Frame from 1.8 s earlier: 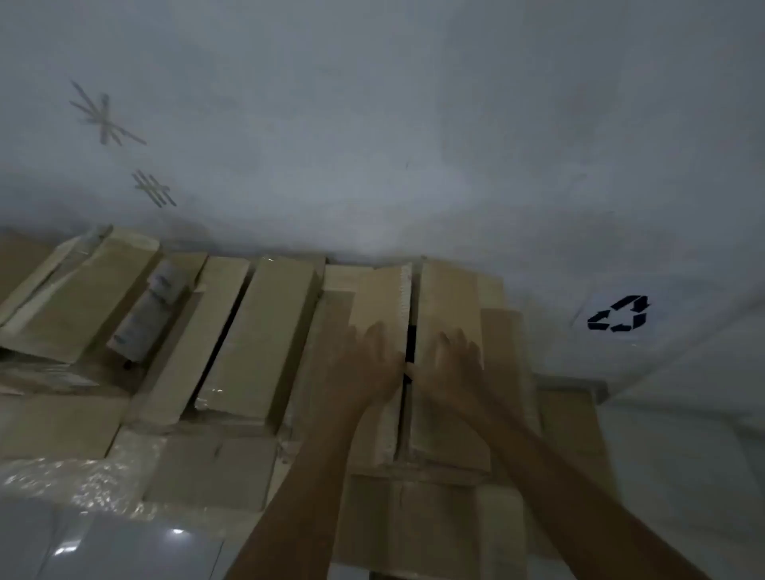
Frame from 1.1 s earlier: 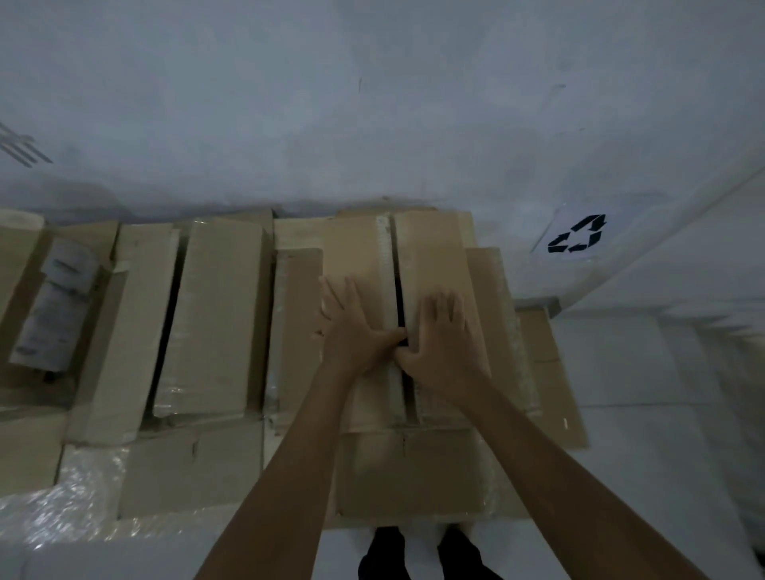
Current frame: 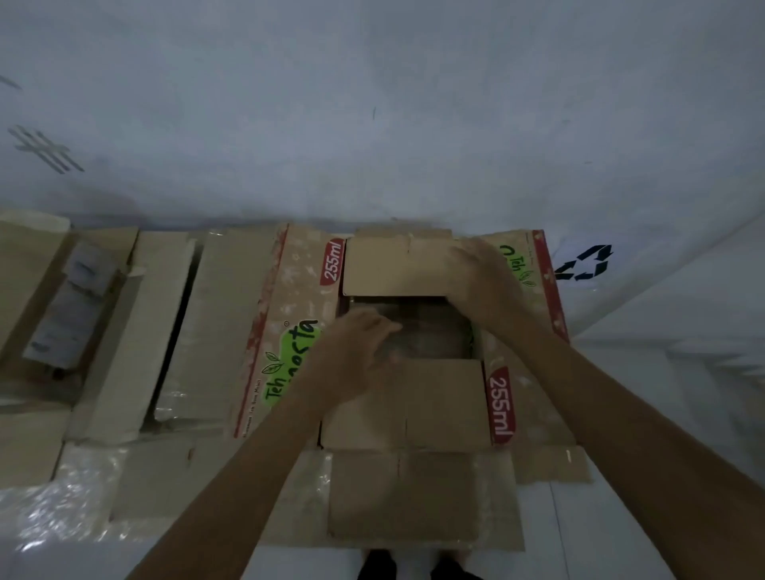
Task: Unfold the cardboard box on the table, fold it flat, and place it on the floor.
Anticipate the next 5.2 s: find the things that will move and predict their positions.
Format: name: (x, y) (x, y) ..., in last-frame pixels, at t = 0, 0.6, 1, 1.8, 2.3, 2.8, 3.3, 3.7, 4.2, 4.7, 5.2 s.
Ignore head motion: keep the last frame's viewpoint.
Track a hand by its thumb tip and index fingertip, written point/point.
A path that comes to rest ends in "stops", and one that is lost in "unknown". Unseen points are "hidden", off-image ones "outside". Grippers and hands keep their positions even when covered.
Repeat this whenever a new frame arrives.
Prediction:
brown Teh Semesta cardboard box with red print: (409, 347) (409, 358) (411, 370) (404, 363) (411, 379) (410, 368) (472, 387) (463, 381) (496, 368) (665, 364) (603, 420)
left hand: (398, 351)/(396, 324) (440, 404)/(434, 359) (379, 386)/(361, 351) (328, 353)/(299, 308) (399, 393)/(417, 380) (433, 388)/(407, 342) (442, 363)/(434, 344) (413, 344)/(375, 335) (402, 329)/(398, 327) (575, 319)/(576, 323) (531, 373)/(531, 383)
right hand: (449, 284)/(458, 254) (412, 268)/(388, 251) (434, 251)/(408, 247) (449, 321)/(445, 318) (437, 349)/(475, 309) (469, 327)/(484, 290) (543, 374)/(558, 338) (528, 377)/(528, 345) (600, 376)/(590, 363) (746, 356)/(741, 342) (649, 392)/(649, 392)

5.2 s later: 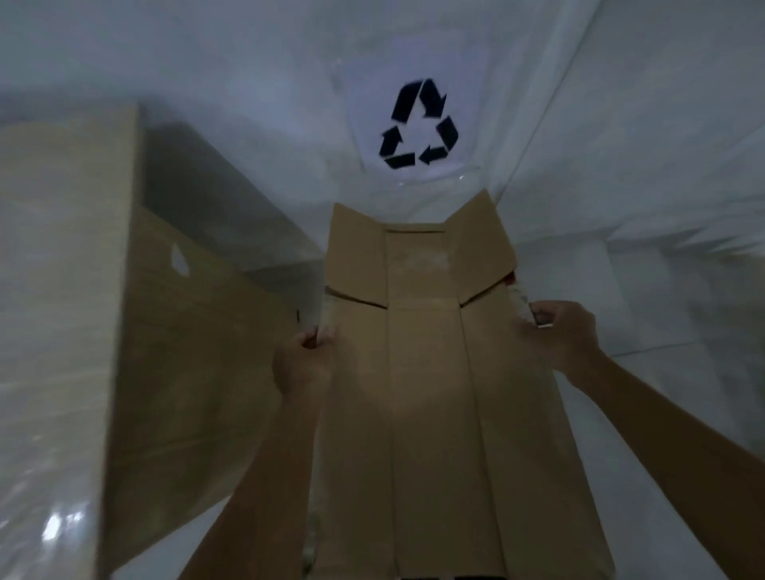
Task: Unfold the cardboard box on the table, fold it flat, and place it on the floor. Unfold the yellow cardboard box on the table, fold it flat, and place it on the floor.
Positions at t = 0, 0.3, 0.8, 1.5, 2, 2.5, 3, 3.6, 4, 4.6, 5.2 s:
brown Teh Semesta cardboard box with red print: (430, 389) (417, 386) (426, 359) (415, 344) (415, 344) (415, 344) hidden hidden hidden hidden hidden
left hand: (328, 327)/(331, 342) (344, 354)/(342, 360) (380, 355)/(367, 354) (399, 424)/(378, 380) outside unknown
right hand: (516, 324)/(518, 324) (484, 331)/(483, 332) (465, 347)/(475, 332) (448, 410)/(445, 369) outside unknown

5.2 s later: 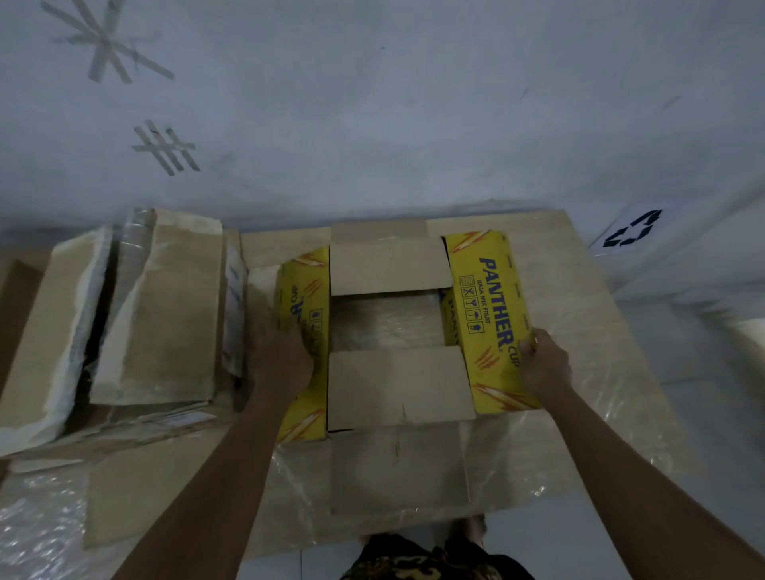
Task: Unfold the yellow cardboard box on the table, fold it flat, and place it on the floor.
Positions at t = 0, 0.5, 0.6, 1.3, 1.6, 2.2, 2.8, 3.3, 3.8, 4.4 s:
yellow Panther Cup cardboard box: (394, 335) (389, 335) (390, 335) (388, 353) (392, 352) (408, 362) (411, 354) (396, 361) (436, 348) (444, 333)
left hand: (299, 337)/(287, 320) (441, 381)/(429, 341) (437, 386)/(429, 347) (410, 444)/(421, 461) (402, 459)/(418, 470) (390, 460)/(381, 458) (374, 398)/(327, 382) (350, 372)/(294, 359) (427, 376)/(433, 364) (495, 381)/(454, 341)
right hand: (526, 343)/(531, 338) (524, 342)/(528, 338) (520, 343)/(524, 338) (397, 291)/(380, 254) (408, 266)/(382, 250) (468, 273)/(441, 271) (478, 365)/(466, 360) (462, 337)/(450, 329) (409, 327)/(440, 294) (500, 309)/(492, 293)

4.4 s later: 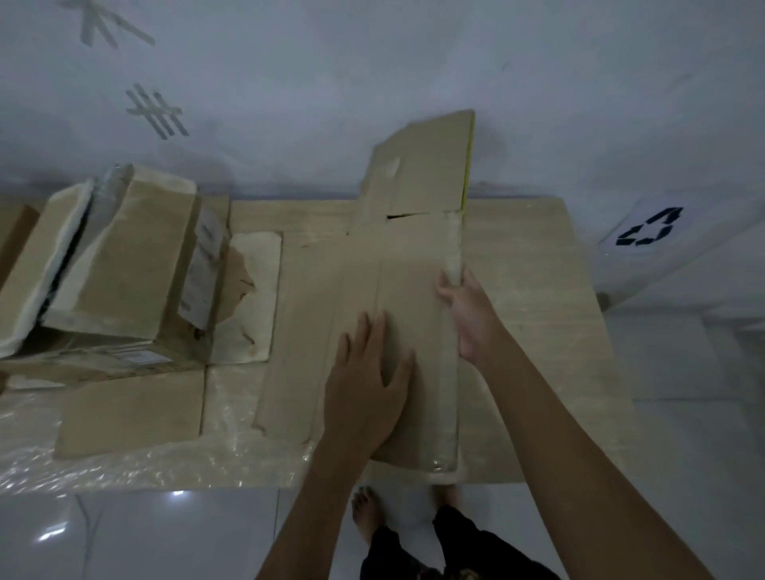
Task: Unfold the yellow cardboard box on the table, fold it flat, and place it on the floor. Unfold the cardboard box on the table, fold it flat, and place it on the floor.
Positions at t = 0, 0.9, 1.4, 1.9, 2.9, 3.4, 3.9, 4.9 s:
yellow Panther Cup cardboard box: (382, 305) (482, 337) (545, 356) outside (687, 367) (604, 376) (600, 370) outside
left hand: (409, 351)/(380, 310) (412, 316)/(394, 310) (443, 320)/(432, 304) (666, 347)/(656, 343) (598, 360)/(592, 361) (548, 379)/(544, 379) (561, 379)/(547, 368) (703, 574)/(667, 535)
right hand: (435, 285)/(430, 268) (542, 334)/(548, 319) (630, 362)/(630, 343) outside (702, 361)/(704, 359) (625, 372)/(624, 370) (621, 372)/(625, 369) (733, 537)/(702, 498)

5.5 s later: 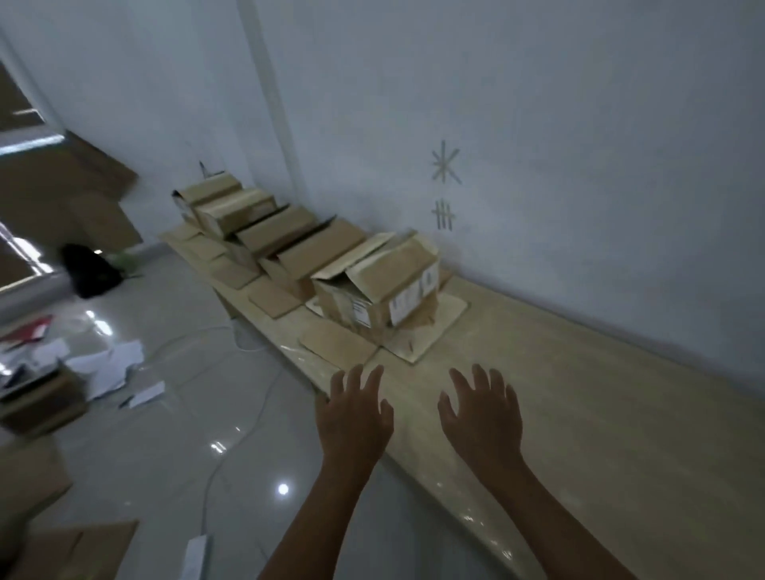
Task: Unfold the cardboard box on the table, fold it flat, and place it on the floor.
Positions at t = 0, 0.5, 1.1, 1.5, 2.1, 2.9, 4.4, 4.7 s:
torn PICO cardboard box with white labels: (380, 287) (380, 287) (380, 287) (395, 286) (389, 281) (396, 289) (382, 279) (382, 280)
left hand: (387, 408)/(378, 375) (350, 279)/(349, 266) (354, 273)/(355, 264) (371, 285)/(379, 274) (342, 256)/(349, 250) (370, 274)/(382, 266) (346, 267)/(346, 269) (332, 261)/(332, 260)
right hand: (446, 403)/(456, 386) (384, 283)/(395, 275) (356, 286)/(376, 281) (362, 297)/(401, 293) (410, 301)/(397, 310) (412, 319)/(399, 337) (432, 242)/(424, 241) (443, 239)/(436, 237)

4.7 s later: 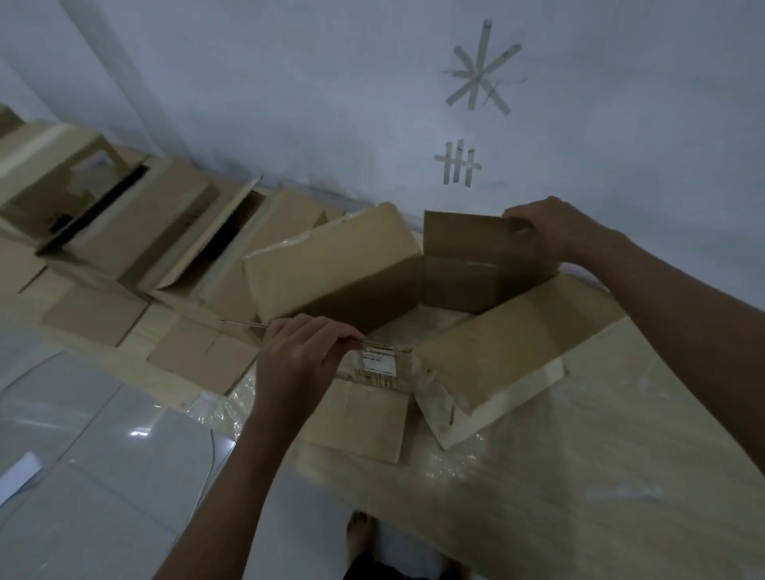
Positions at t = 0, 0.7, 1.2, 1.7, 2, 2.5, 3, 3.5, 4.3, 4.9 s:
torn PICO cardboard box with white labels: (418, 317) (393, 335) (392, 333) (419, 336) (428, 308) (473, 365) (481, 388) (493, 387) outside outside
left hand: (350, 336)/(353, 336) (351, 275)/(337, 264) (361, 273)/(350, 253) (376, 316)/(384, 309) (410, 371)/(403, 318) (487, 404)/(473, 366) (470, 349)/(415, 325) (429, 318)/(419, 320) outside outside
right hand: (523, 236)/(504, 231) (540, 300)/(518, 299) (485, 320)/(478, 324) (412, 283)/(469, 287) (455, 282)/(480, 270) (554, 354)/(552, 344) (572, 416)/(572, 416) (605, 420)/(601, 415) outside outside

